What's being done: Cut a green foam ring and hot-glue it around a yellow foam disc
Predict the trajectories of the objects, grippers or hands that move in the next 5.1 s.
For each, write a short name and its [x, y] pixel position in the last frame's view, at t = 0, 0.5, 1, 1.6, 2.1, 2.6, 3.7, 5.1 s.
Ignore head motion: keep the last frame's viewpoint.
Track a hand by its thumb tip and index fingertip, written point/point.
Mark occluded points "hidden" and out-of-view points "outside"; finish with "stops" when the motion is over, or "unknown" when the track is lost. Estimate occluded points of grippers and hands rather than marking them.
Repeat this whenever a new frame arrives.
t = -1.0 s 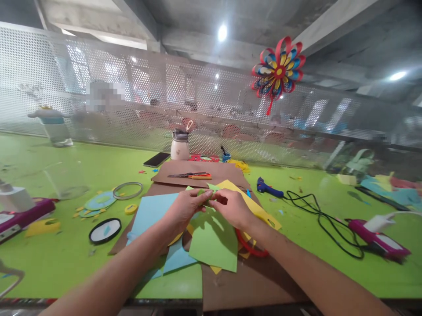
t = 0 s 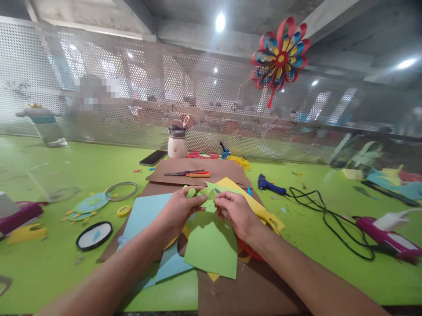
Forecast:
green foam ring: [203, 194] [199, 194] [153, 186] [139, 195] [150, 180] [101, 177] hidden [215, 199]
round black-rimmed lid: [94, 236] [94, 236] hidden hidden hidden [94, 239] [163, 191] [158, 198]
left hand: [210, 197]/[209, 190] [209, 196]/[205, 198] [157, 187]/[156, 184] [143, 192]/[141, 195] [149, 198]/[161, 189] [90, 183]/[96, 169] unknown
right hand: [211, 200]/[209, 198] [209, 202]/[208, 200] [187, 223]/[186, 218] [203, 216]/[203, 215] [179, 205]/[178, 199] [104, 224]/[113, 212] [160, 189]/[160, 181] [214, 195]/[213, 198]

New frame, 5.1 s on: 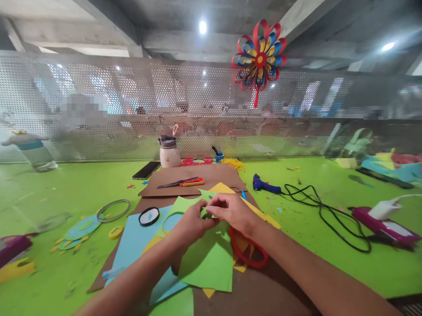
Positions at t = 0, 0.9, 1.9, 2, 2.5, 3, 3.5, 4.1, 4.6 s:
green foam ring: [206, 211] [207, 205] [211, 209] [212, 211] [213, 219] [212, 211] [212, 209] [213, 208] [212, 214]
left hand: [222, 220]/[214, 211] [211, 206]/[210, 206] [208, 207]/[211, 210] [209, 207]/[210, 213] [209, 206]/[209, 217] [207, 204]/[206, 213] [205, 202]/[208, 211] [203, 200]/[210, 209] [205, 203]/[204, 213]
right hand: [206, 207]/[205, 209] [211, 202]/[211, 202] [214, 201]/[214, 206] [213, 202]/[214, 207] [213, 203]/[217, 208] [219, 192]/[215, 197] [219, 200]/[218, 190] [220, 197]/[220, 189] [218, 202]/[217, 193]

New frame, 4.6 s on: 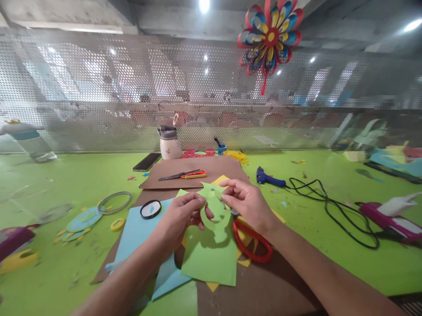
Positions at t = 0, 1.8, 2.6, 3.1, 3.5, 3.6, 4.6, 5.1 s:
large scissors with red and yellow handles: [239, 218] [239, 218] [236, 215] [248, 199] [238, 175] [237, 175] [244, 186] [244, 186]
green foam ring: [216, 209] [202, 192] [203, 191] [197, 186] [209, 196] [209, 195] [218, 202] [218, 203]
left hand: [207, 198]/[207, 208] [195, 189]/[195, 192] [196, 188]/[193, 192] [191, 186]/[189, 188] [201, 193]/[198, 196] [202, 194]/[199, 196] [209, 199]/[209, 201] [208, 197]/[206, 205]

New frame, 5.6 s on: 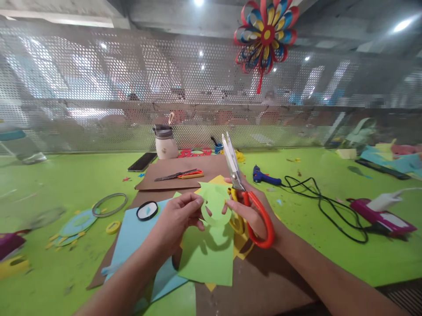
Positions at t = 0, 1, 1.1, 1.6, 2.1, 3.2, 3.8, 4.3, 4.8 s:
large scissors with red and yellow handles: [239, 189] [243, 187] [243, 187] [243, 188] [243, 187] [221, 224] [220, 225] [221, 227] [221, 229]
green foam ring: [216, 206] [219, 207] [219, 207] [219, 206] [217, 201] [194, 179] [196, 184] [198, 186] [199, 188]
left hand: [206, 198]/[206, 208] [211, 208]/[208, 213] [212, 208]/[208, 213] [212, 206]/[207, 211] [206, 202]/[204, 207] [181, 187]/[180, 193] [184, 190]/[182, 197] stops
right hand: [228, 202]/[225, 183] [232, 200]/[228, 178] [233, 200]/[228, 178] [232, 200]/[229, 179] [235, 192]/[228, 181] [220, 243]/[211, 225] [223, 243]/[211, 224] [218, 246]/[211, 228] [215, 245]/[209, 228]

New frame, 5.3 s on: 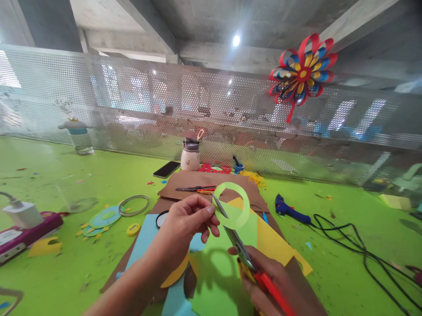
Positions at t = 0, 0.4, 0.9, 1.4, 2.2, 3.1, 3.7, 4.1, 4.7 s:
right hand: [241, 280]/[229, 258] [242, 278]/[230, 260] [242, 279]/[234, 257] [247, 285]/[233, 259] [250, 290]/[233, 256] [250, 288]/[233, 258] [247, 287]/[234, 258] stops

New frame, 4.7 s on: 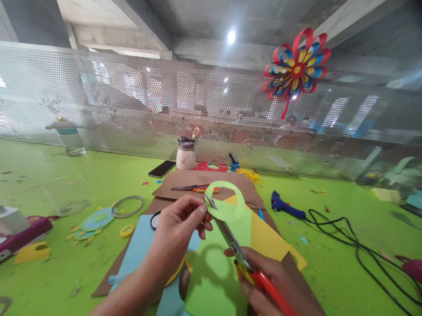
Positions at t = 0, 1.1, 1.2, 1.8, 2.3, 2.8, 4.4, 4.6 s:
right hand: [240, 284]/[231, 252] [236, 276]/[225, 256] [236, 274]/[224, 257] [235, 277]/[225, 262] [240, 281]/[226, 257] [249, 291]/[227, 256] stops

